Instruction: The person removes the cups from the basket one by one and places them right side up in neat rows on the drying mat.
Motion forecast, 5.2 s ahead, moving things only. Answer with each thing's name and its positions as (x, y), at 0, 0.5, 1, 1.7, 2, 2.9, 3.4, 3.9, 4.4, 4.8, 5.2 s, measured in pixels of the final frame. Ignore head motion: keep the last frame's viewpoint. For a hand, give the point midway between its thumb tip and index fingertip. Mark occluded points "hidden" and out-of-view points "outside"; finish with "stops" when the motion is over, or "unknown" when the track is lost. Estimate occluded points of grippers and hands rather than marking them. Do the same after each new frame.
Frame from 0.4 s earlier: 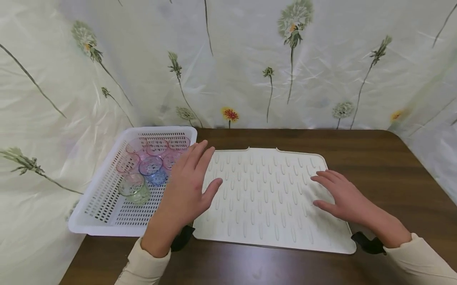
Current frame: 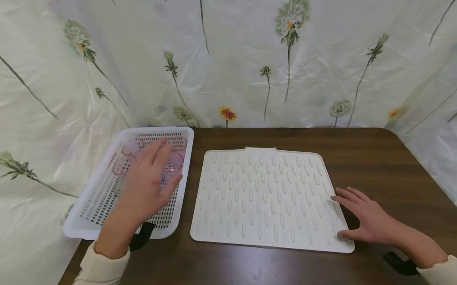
green cup: (134, 192) (134, 192) (134, 192) (134, 192) (134, 192) (127, 186) (126, 187) (123, 182) (115, 162) (119, 157) (140, 142)
left hand: (187, 159) (156, 158) (152, 160) (142, 165) (141, 175) (145, 185) (147, 187) (142, 181) (137, 161) (142, 155) (163, 139)

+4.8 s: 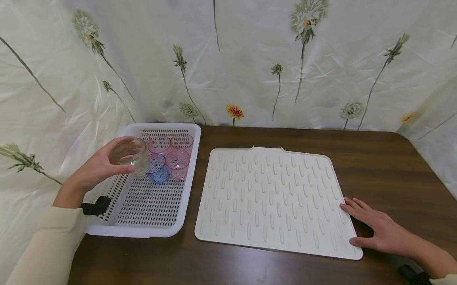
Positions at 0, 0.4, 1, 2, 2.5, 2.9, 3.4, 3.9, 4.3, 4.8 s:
green cup: (131, 158) (154, 140) (206, 125) (275, 141) (283, 145) (295, 149) (304, 155) (312, 160) (314, 162) (314, 163)
left hand: (149, 152) (171, 136) (219, 122) (285, 138) (292, 144) (303, 149) (311, 155) (320, 160) stops

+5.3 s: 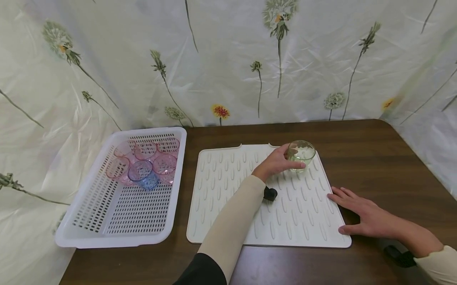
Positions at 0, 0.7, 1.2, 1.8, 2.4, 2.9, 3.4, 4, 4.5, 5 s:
pink cup: (165, 169) (165, 169) (165, 169) (165, 169) (165, 169) (165, 169) (165, 169) (163, 167) (158, 164) (150, 155)
left hand: (307, 155) (287, 137) (260, 124) (206, 124) (169, 151) (166, 155) (174, 164) (173, 162) (171, 160) (160, 149)

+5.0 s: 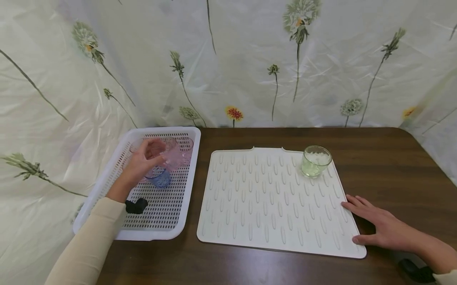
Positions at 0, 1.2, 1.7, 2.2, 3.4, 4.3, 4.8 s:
pink cup: (165, 154) (146, 147) (146, 145) (149, 140) (210, 117) (238, 121) (261, 136)
left hand: (175, 148) (156, 138) (158, 138) (161, 135) (221, 113) (248, 118) (270, 132)

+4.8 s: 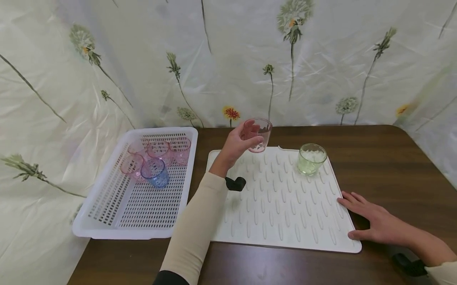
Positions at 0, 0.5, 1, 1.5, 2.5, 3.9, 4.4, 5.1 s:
pink cup: (257, 135) (258, 146) (261, 151) (265, 153) (278, 154) (281, 157) stops
left hand: (266, 130) (267, 142) (269, 147) (274, 148) (286, 151) (286, 155) (272, 136) (212, 150)

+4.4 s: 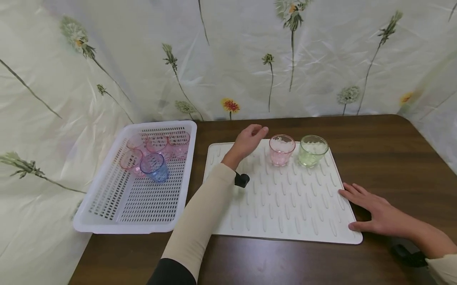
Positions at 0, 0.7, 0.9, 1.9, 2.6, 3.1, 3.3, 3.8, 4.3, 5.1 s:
blue cup: (154, 167) (154, 167) (154, 167) (154, 167) (162, 174) (163, 173) (164, 172) (168, 169) (171, 166) (167, 167)
left hand: (272, 129) (211, 144) (185, 153) (167, 167) (172, 168) (176, 170) (178, 169) (179, 167) stops

